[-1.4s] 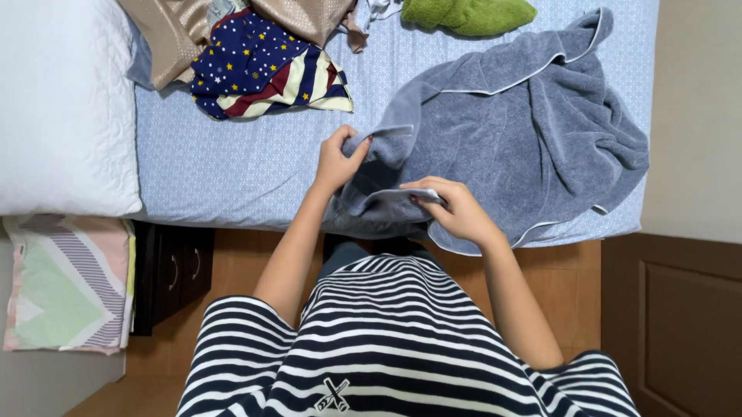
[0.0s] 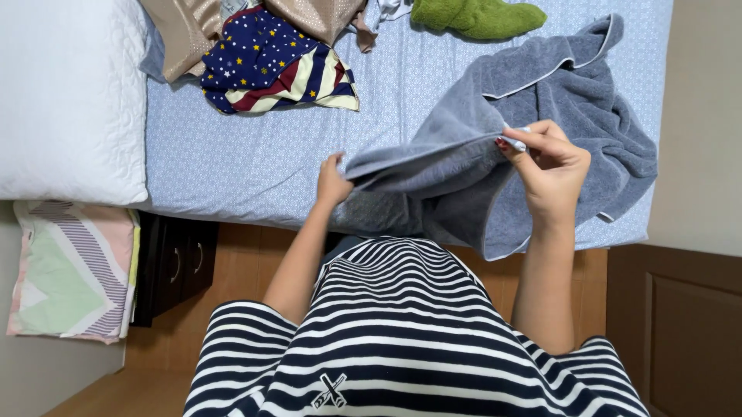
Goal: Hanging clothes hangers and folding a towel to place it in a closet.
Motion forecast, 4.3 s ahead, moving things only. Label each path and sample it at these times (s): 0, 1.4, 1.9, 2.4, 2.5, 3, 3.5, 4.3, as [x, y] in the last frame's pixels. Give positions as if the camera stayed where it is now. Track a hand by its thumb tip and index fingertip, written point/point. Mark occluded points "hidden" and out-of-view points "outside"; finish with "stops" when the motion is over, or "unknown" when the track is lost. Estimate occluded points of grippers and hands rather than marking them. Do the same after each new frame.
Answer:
blue-gray towel with white trim: [516, 122] [514, 136] [508, 139] [507, 134] [505, 130] [502, 138] [484, 136] [485, 142]
left hand: [355, 179]/[341, 151] [388, 217]/[396, 189] [404, 204]/[402, 192] [391, 184]/[388, 176] [385, 183]/[385, 174] [314, 185]/[322, 173] [225, 176]/[221, 168] [255, 118]/[253, 110]
right hand: [499, 146]/[507, 130] [401, 213]/[398, 204] [424, 204]/[430, 193] [424, 186]/[430, 178] [421, 186]/[426, 177] [423, 169]/[425, 162] [434, 162]/[435, 152] [522, 125]/[529, 124]

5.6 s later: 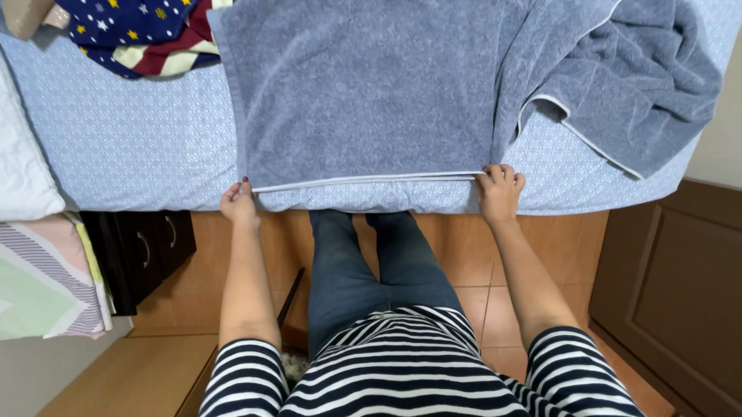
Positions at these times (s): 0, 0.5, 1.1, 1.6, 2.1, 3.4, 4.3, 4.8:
blue-gray towel with white trim: [452, 81] [448, 90] [452, 86] [450, 87] [449, 83] [451, 82] [480, 101] [477, 108]
left hand: [247, 181]/[239, 183] [238, 190]/[232, 189] [313, 169]/[320, 175] [289, 167]/[292, 161] [266, 161]/[269, 156] [261, 162]/[264, 158] [252, 144]/[256, 147] [241, 126]/[250, 134]
right hand: [477, 182]/[477, 177] [478, 196]/[474, 179] [482, 145]/[484, 143] [488, 123]/[482, 119] [497, 110]/[496, 115] [527, 92]/[516, 95] [634, 163]/[630, 158] [600, 164]/[604, 163]

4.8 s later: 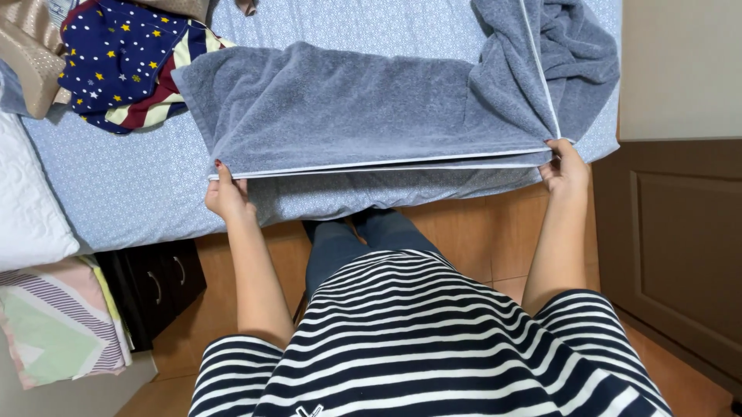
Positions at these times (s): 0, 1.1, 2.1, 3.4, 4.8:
blue-gray towel with white trim: [423, 110] [391, 31] [356, 96] [356, 96] [349, 92]
left hand: [220, 163]/[229, 169] [51, 28]/[78, 30] [196, 187]/[204, 186] [322, 172]/[324, 172] [422, 155]/[427, 157]
right hand: [554, 141]/[558, 140] outside [493, 172]/[493, 169] [480, 154]/[467, 157] [474, 99]/[467, 108]

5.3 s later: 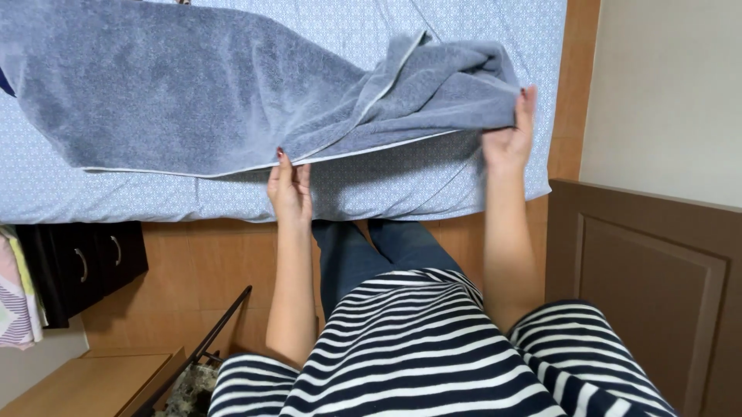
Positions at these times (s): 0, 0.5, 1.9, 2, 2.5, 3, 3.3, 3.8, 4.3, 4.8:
blue-gray towel with white trim: [243, 98] [286, 114] [314, 120] [316, 120] [307, 123] [316, 119] [316, 125] [289, 79] [311, 113] [308, 105]
left hand: [281, 159]/[288, 162] [329, 202]/[332, 206] [326, 211]/[327, 210] [324, 211]/[326, 209] [308, 210]/[313, 206] [314, 195]/[319, 195] [320, 201]/[323, 201] [253, 120]/[259, 116] [303, 193]/[306, 191] [299, 160]/[303, 161]
right hand: [518, 101]/[527, 91] [474, 190]/[484, 187] [533, 210]/[531, 213] [534, 212]/[530, 215] [505, 214]/[508, 210] [576, 211]/[574, 203] [580, 230]/[573, 224] [737, 91]/[723, 82] [595, 205]/[590, 200] [603, 162]/[598, 159]

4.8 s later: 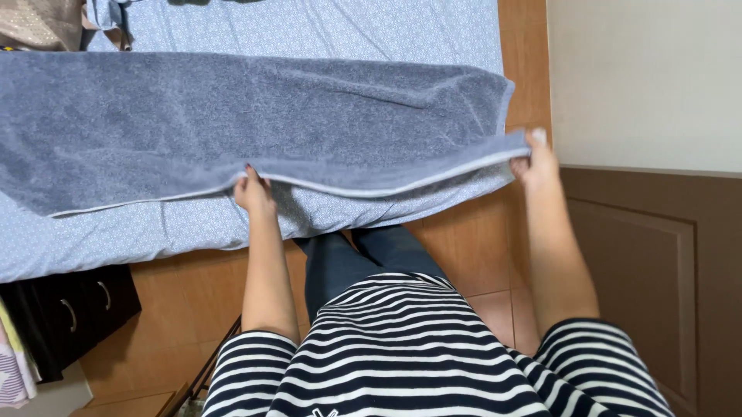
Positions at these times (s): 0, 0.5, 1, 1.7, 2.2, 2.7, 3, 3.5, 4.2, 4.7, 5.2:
blue-gray towel with white trim: [243, 116] [232, 102] [246, 122] [281, 148] [312, 150] [364, 134] [391, 127] [391, 134] [370, 122] [382, 122] [408, 113]
left hand: [246, 170]/[251, 171] [228, 176]/[228, 177] [268, 202]/[263, 203] [416, 202]/[413, 203] [450, 191]/[433, 194] [455, 182]/[457, 183] [479, 185]/[477, 182] [504, 182]/[507, 181] [450, 229]/[443, 225] [508, 198]/[504, 195] [527, 185]/[524, 182]
right hand: [532, 131]/[529, 130] [577, 97]/[574, 92] [518, 177]/[515, 180] [523, 132]/[523, 117] [478, 90]/[477, 78] [468, 69]/[472, 37] [488, 38]/[497, 35] [515, 33]/[521, 39] outside [526, 5]/[529, 13] [536, 31]/[543, 33]

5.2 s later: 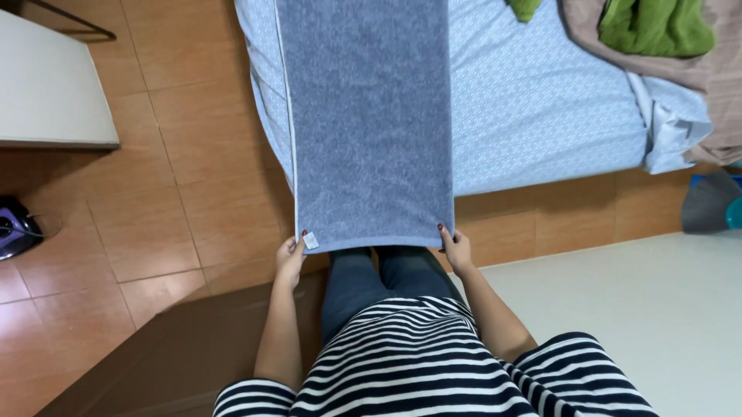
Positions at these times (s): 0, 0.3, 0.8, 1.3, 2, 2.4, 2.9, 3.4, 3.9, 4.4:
blue-gray towel with white trim: [369, 110] [365, 128] [360, 104] [360, 41] [359, 41] [363, 75] [365, 100] [369, 101] [369, 101] [365, 97]
left hand: [302, 236]/[306, 236] [298, 248]/[301, 249] [284, 209]/[274, 196] [253, 4]/[253, 7] [281, 116]/[280, 122] [290, 188]/[290, 190] [310, 185]/[302, 167] [307, 148]/[287, 127] [319, 113]/[302, 84] [298, 90]/[272, 85]
right hand: [438, 226]/[438, 236] [438, 236]/[434, 244] [453, 205]/[461, 192] outside [429, 96]/[431, 103] [437, 169]/[435, 168] [418, 174]/[428, 157] [429, 141]/[449, 118] [415, 111]/[432, 79] [432, 83]/[450, 76]

